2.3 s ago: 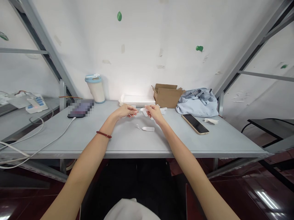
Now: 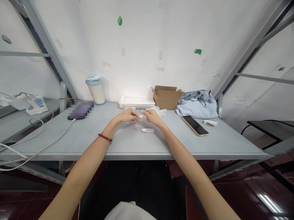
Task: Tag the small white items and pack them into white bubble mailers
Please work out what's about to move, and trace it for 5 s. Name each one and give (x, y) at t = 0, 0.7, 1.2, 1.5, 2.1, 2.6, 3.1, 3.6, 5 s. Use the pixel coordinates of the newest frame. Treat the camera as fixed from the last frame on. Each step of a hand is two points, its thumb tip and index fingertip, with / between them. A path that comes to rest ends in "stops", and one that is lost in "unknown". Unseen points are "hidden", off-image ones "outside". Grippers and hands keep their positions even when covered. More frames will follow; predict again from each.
small white tag with string: (142, 116) (141, 115) (138, 115) (138, 115) (129, 118) (129, 119) stops
small white tag with string: (147, 130) (147, 130) (147, 130) (147, 130) (148, 130) (146, 130) (145, 116) stops
left hand: (138, 119)/(139, 121) (139, 116)/(137, 118) (138, 116)/(134, 118) (138, 116)/(133, 118) (124, 118)/(119, 119) (126, 118)/(120, 119) (137, 111)/(135, 115) (139, 111)/(138, 113) (140, 112)/(140, 115)

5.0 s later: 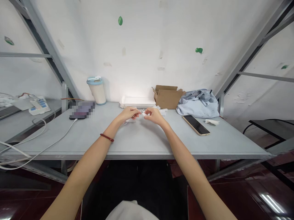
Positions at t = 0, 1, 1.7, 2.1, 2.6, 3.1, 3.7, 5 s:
small white tag with string: (145, 114) (145, 114) (145, 114) (145, 114) (144, 114) (145, 113) (144, 113) (132, 116)
left hand: (141, 112)/(141, 115) (140, 112)/(141, 114) (141, 111)/(141, 114) (141, 111)/(142, 114) (141, 110)/(138, 114) (142, 110)/(140, 113) (141, 110)/(139, 112) (128, 114)/(125, 116)
right hand: (145, 117)/(146, 115) (143, 115)/(146, 114) (142, 113)/(146, 112) (142, 114)/(146, 113) (141, 113)/(144, 113) (142, 113)/(145, 112) (141, 112)/(144, 112) (147, 114)/(146, 111)

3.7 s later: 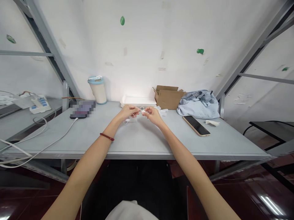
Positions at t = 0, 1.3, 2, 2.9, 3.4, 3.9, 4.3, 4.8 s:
small white tag with string: (145, 113) (132, 115) (133, 117) (133, 117) (133, 117) hidden hidden hidden
left hand: (141, 110)/(139, 112) (128, 114)/(126, 115) (120, 114)/(120, 113) (138, 111)/(136, 113) stops
right hand: (142, 112)/(145, 112) (148, 115)/(146, 111) (146, 117)/(144, 118) (146, 107)/(147, 111) stops

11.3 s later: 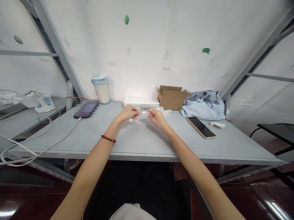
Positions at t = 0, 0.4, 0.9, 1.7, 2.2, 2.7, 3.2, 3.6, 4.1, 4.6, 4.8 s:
small white tag with string: (145, 113) (136, 115) (134, 116) hidden hidden hidden hidden hidden hidden hidden hidden
small white tag with string: (154, 119) (155, 119) (151, 118) (151, 110) (150, 111) (150, 111) (150, 111) (149, 112) stops
left hand: (142, 113)/(140, 115) (131, 114)/(129, 115) (126, 108)/(125, 111) (143, 111)/(141, 113) (144, 112)/(141, 114) (144, 111)/(142, 114) (144, 112)/(142, 114) (145, 113)/(142, 115) (145, 114)/(143, 116) stops
right hand: (147, 115)/(145, 112) (153, 116)/(152, 114) (151, 121)/(151, 117) (154, 106)/(154, 111) (151, 107)/(152, 112) (152, 107)/(152, 112) (151, 108)/(153, 114) (151, 108)/(151, 114) (150, 109)/(152, 116) stops

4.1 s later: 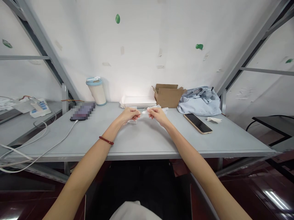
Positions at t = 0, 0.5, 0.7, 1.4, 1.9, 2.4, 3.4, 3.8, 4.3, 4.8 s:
small white tag with string: (145, 112) (145, 113) (145, 113) (143, 112) (132, 109) (132, 115) (134, 118) hidden hidden hidden
small white tag with string: hidden hidden hidden hidden hidden (152, 111) (149, 113) (148, 113) stops
left hand: (142, 113)/(140, 116) (142, 114)/(140, 116) (143, 115)/(141, 117) (142, 113)/(137, 115) (132, 113)/(128, 114) (129, 115)/(125, 117) (135, 108)/(134, 112) (142, 112)/(141, 114) (143, 111)/(142, 114) (144, 114)/(141, 117)

